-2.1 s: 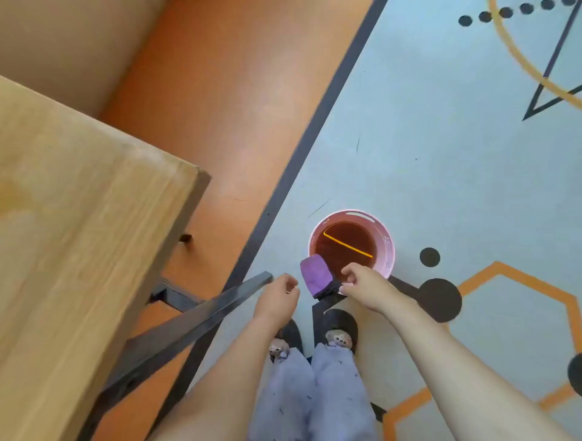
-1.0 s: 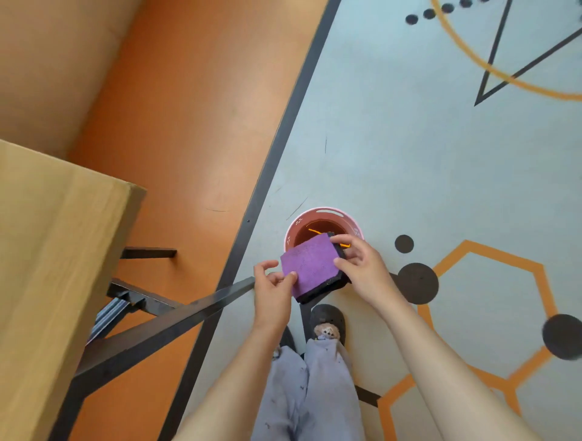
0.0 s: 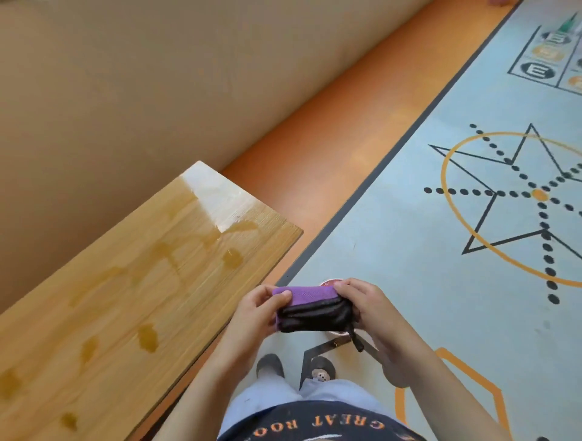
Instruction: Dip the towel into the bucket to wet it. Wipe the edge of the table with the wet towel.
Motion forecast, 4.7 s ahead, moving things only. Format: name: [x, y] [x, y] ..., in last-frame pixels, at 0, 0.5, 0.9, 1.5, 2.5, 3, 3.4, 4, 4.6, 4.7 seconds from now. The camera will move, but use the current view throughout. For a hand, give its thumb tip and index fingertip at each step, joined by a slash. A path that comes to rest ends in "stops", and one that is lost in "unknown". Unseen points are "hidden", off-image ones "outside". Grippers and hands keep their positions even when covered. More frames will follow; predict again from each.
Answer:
purple and black towel: [314, 308] [257, 309] [116, 379] outside outside outside outside outside outside outside
left hand: [291, 296]/[290, 300] [255, 309]/[244, 308] [131, 374]/[106, 362] outside outside outside outside outside outside outside
right hand: [330, 285]/[326, 299] [263, 306]/[277, 300] [130, 390]/[122, 370] outside outside outside outside outside outside outside

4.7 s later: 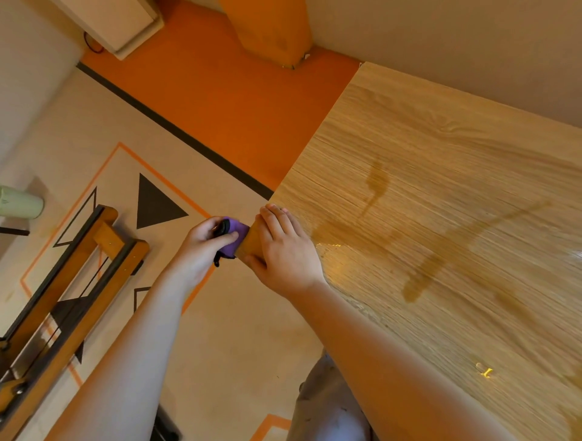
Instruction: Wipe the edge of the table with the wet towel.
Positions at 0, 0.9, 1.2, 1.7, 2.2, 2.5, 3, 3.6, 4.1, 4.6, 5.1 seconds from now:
purple and black towel: [231, 238] [262, 193] [258, 200] [298, 141] [279, 167] [326, 100] [312, 118] [333, 86] [340, 76] [284, 160] [211, 267]
left hand: [237, 233]/[239, 221] [268, 190]/[269, 180] [264, 199]/[267, 188] [306, 140]/[305, 130] [286, 167]/[290, 159] [335, 99]/[332, 92] [320, 117]/[322, 108] [339, 87]/[345, 78] [348, 76]/[348, 66] [292, 157]/[291, 151] [212, 259]/[207, 255]
right hand: [245, 251]/[263, 218] [323, 187]/[325, 161] [422, 140]/[434, 109] [417, 143]/[429, 111] [417, 142]/[428, 111] [415, 139]/[429, 112] [414, 137]/[430, 111] [415, 137]/[428, 113] [413, 137]/[428, 112] [416, 141]/[428, 115] [348, 265]/[343, 240]

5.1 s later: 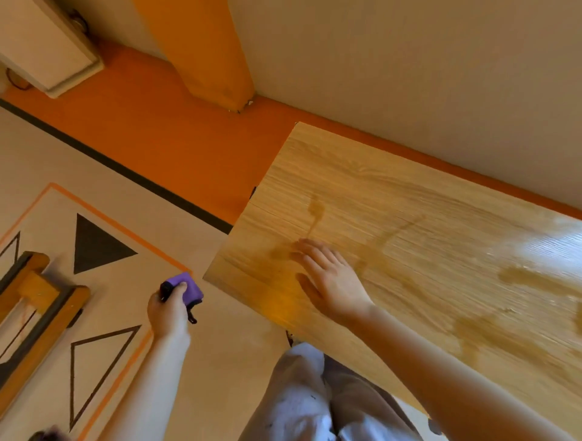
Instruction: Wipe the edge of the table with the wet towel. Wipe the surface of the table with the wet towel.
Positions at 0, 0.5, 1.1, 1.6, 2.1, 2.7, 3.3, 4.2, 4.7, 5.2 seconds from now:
purple and black towel: [182, 292] [212, 298] [203, 292] [252, 324] [337, 376] [372, 399] [403, 416] [407, 424] outside outside
left hand: [183, 284]/[177, 282] [217, 291]/[215, 289] [209, 284]/[201, 283] [256, 315]/[248, 316] [341, 367]/[333, 371] [378, 389]/[367, 391] [411, 403]/[394, 406] [406, 408]/[391, 418] [396, 381]/[405, 362] [396, 377]/[404, 356]
right hand: [299, 273]/[294, 254] [292, 309]/[276, 291] [283, 316]/[276, 292] [286, 313]/[277, 297] [333, 346]/[319, 327] [381, 355]/[363, 329] [455, 393]/[441, 376] [407, 424]/[404, 418] outside outside

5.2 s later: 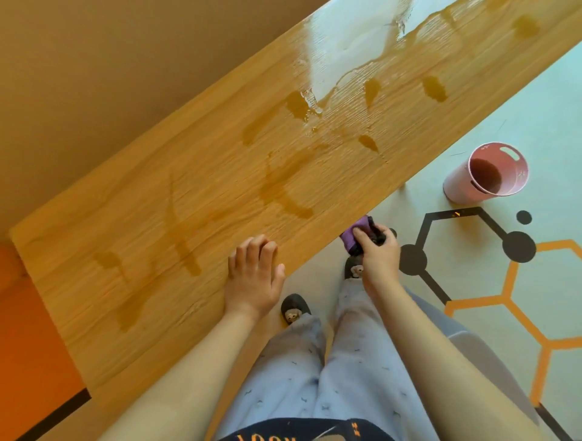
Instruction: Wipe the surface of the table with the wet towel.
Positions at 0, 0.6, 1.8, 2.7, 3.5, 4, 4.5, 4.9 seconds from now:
purple and black towel: [362, 235] [365, 230] [433, 176] [453, 159] [503, 118] [532, 97] outside [557, 77]
left hand: [279, 266]/[270, 250] [279, 266]/[270, 250] [373, 189]/[368, 173] [378, 187]/[365, 175] [467, 132]/[464, 113] [466, 135]/[466, 111] [470, 133]/[466, 110] [500, 112]/[484, 95]
right hand: [355, 229]/[363, 223] [358, 223]/[365, 220] [426, 166]/[429, 166] [446, 149]/[448, 150] [495, 108]/[498, 109] [524, 88]/[526, 89] [571, 43]/[579, 45] [543, 71]/[550, 68]

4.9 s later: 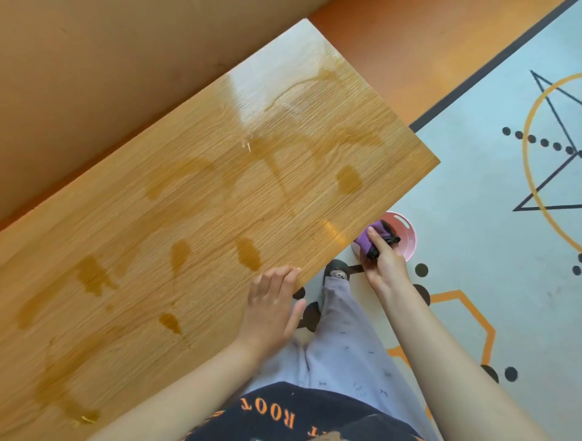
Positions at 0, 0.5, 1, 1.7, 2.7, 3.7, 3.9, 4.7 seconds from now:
purple and black towel: [376, 239] [423, 195] [471, 149] [418, 119] [429, 134] [389, 86] [405, 104] [390, 90]
left hand: [303, 300]/[295, 271] [344, 224]/[331, 207] [343, 225]/[330, 207] [344, 224]/[332, 204] stops
right hand: [365, 231]/[373, 226] [413, 187]/[417, 185] [462, 142]/[464, 141] [407, 114]/[404, 117] [419, 130]/[416, 133] [377, 84]/[375, 89] [394, 101]/[393, 111] [379, 87]/[378, 97]

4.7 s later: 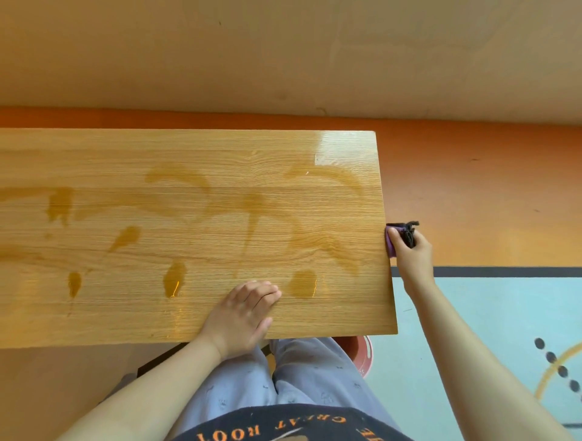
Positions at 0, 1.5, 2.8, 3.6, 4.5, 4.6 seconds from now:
purple and black towel: [400, 237] [387, 137] [295, 118] [278, 116] [204, 116] [209, 116]
left hand: [270, 319]/[278, 291] [274, 147]/[263, 129] [274, 146]/[263, 127] [274, 144]/[258, 112] [212, 133]/[204, 144] [214, 135]/[204, 142]
right hand: [391, 228]/[387, 235] [379, 129]/[377, 132] [283, 124]/[291, 127] [266, 124]/[271, 122] [193, 123]/[201, 124] [198, 125]/[205, 124]

